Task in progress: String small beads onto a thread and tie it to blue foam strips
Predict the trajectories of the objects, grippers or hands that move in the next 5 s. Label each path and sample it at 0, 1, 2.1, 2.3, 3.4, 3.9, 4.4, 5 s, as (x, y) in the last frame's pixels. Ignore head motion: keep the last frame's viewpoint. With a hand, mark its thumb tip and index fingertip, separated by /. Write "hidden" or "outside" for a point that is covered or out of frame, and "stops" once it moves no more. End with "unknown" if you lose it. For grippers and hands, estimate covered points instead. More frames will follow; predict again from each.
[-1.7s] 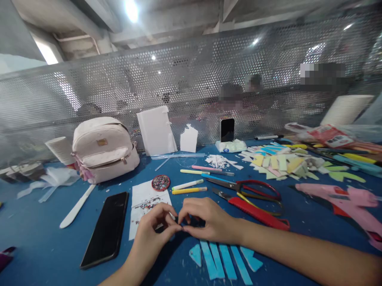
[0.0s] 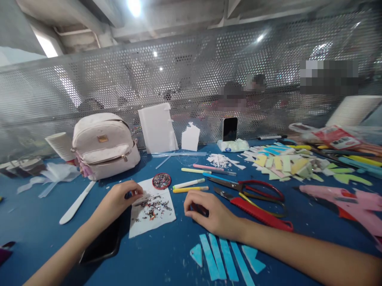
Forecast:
thin beading thread: (186, 214) (184, 214) (193, 205) (193, 205) (192, 205) (188, 209) (181, 227) (184, 231)
left hand: (141, 193)/(143, 196) (147, 199)/(149, 201) (167, 212)/(161, 202) (166, 213)/(161, 203) (168, 212)/(162, 202) (169, 215)/(164, 205) (177, 228)/(176, 228) (183, 229)/(179, 229)
right hand: (187, 212)/(189, 216) (187, 211)/(187, 215) (195, 201)/(199, 206) (194, 203)/(198, 207) (194, 204)/(198, 208) (192, 208)/(194, 211) (187, 225)/(186, 228) (187, 228)/(185, 231)

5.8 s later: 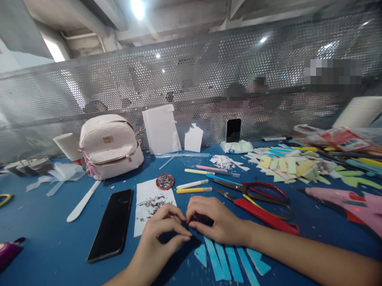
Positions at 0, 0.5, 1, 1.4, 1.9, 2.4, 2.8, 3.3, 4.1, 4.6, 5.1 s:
thin beading thread: (189, 227) (191, 227) (192, 229) (192, 227) (189, 212) (189, 203) (189, 204) (192, 208) stops
left hand: (188, 232)/(193, 237) (191, 235)/(195, 243) (190, 234)/(197, 242) (187, 235)/(195, 239) (162, 206)/(168, 209) (164, 210)/(169, 215) (162, 211)/(166, 217) (166, 212)/(168, 212) (161, 208)/(160, 203) stops
right hand: (190, 223)/(190, 224) (190, 221)/(189, 224) (192, 222)/(189, 226) (191, 220)/(189, 225) (189, 210)/(192, 214) (192, 200)/(192, 204) (191, 201)/(190, 205) (190, 204)/(197, 209) (194, 205)/(202, 211) stops

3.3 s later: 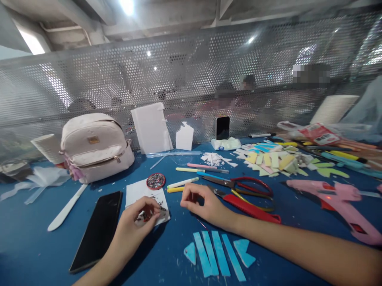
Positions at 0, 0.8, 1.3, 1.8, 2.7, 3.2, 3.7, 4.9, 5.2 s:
thin beading thread: (181, 206) (183, 205) (183, 206) (182, 206) (180, 212) (181, 210) (177, 215) (181, 202) (180, 202)
left hand: (156, 212)/(158, 212) (151, 208)/(149, 203) (151, 209)/(149, 204) (151, 209)/(150, 204) (153, 209)/(154, 208) (161, 205)/(162, 205) (162, 209)/(164, 208) (164, 217)/(167, 221) (152, 201)/(155, 198)
right hand: (179, 202)/(186, 207) (183, 203)/(191, 209) (183, 202)/(190, 209) (183, 203)/(189, 209) (182, 210)/(188, 214) (182, 207)/(187, 211) (177, 216)/(176, 207) (180, 199)/(181, 202) (180, 200)/(182, 202)

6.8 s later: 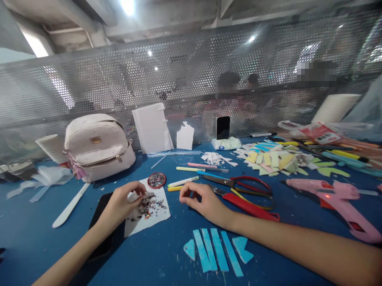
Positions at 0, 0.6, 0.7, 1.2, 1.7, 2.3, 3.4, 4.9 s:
thin beading thread: (180, 199) (183, 197) (183, 196) (183, 195) (183, 195) (183, 195) (182, 198) (187, 194)
left hand: (143, 194)/(144, 195) (155, 205)/(156, 198) (154, 204)/(155, 197) (156, 206)/(155, 196) (156, 204)/(155, 196) (157, 205)/(156, 197) (157, 205)/(156, 198) (158, 208)/(157, 208)
right hand: (180, 198)/(182, 202) (184, 193)/(186, 196) (183, 192)/(185, 196) (184, 191)/(186, 195) (183, 192)/(186, 195) (183, 191)/(186, 195) (182, 196)/(184, 198) (188, 191)/(190, 194)

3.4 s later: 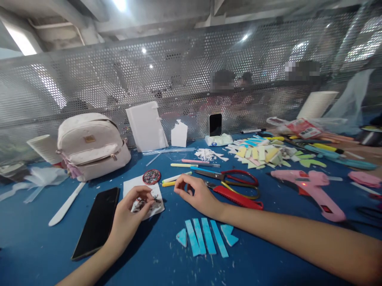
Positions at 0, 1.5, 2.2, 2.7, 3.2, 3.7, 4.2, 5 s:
thin beading thread: (175, 191) (180, 187) (178, 191) (178, 191) (178, 191) (177, 192) (175, 195) (172, 202)
left hand: (152, 199)/(150, 192) (153, 202)/(152, 202) (153, 203)/(152, 199) (154, 204)/(151, 197) (154, 202)/(151, 197) (151, 200)/(149, 196) (150, 201)/(148, 198) (169, 202)/(168, 196)
right hand: (175, 189)/(176, 191) (180, 184)/(182, 187) (179, 188)/(181, 192) (179, 189)/(181, 191) (178, 189)/(181, 191) (178, 191)/(180, 193) (177, 194)/(178, 196) (173, 201)/(175, 203)

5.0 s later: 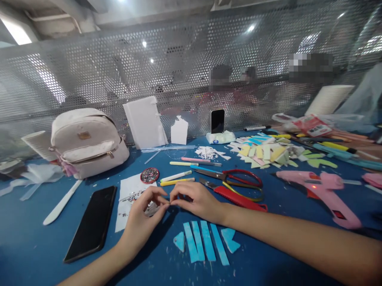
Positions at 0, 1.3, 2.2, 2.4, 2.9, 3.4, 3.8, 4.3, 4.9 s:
thin beading thread: (170, 203) (171, 205) (171, 206) (171, 205) (171, 202) (171, 203) (171, 206) (171, 204) (175, 211)
left hand: (167, 203)/(166, 197) (167, 205)/(165, 196) (168, 205)/(169, 209) (168, 205)/(169, 209) (166, 202)/(167, 207) (167, 202)/(169, 207) (168, 203)/(169, 210) (166, 199)/(169, 206) (172, 221)/(180, 229)

